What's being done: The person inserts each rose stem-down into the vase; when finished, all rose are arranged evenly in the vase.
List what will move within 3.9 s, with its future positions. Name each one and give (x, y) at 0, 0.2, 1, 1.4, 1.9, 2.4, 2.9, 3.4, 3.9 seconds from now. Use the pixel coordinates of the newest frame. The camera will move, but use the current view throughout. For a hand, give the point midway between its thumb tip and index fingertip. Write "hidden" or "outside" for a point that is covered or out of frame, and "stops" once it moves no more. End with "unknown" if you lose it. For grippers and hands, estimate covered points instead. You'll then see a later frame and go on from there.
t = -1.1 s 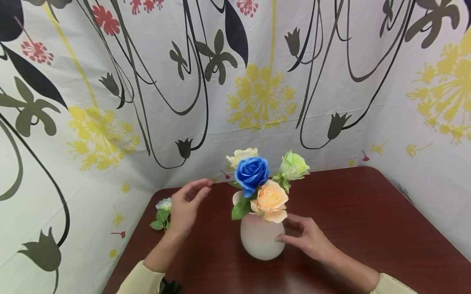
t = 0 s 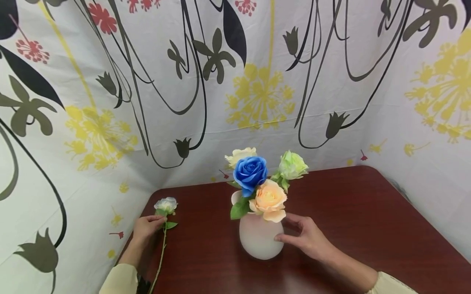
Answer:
pale blue-white rose: (166, 207) (165, 208) (169, 204) (162, 183) (129, 165) (105, 142) (126, 127) (188, 134) hidden
left hand: (168, 218) (170, 223) (172, 221) (170, 200) (150, 180) (143, 153) (168, 147) (212, 166) unknown

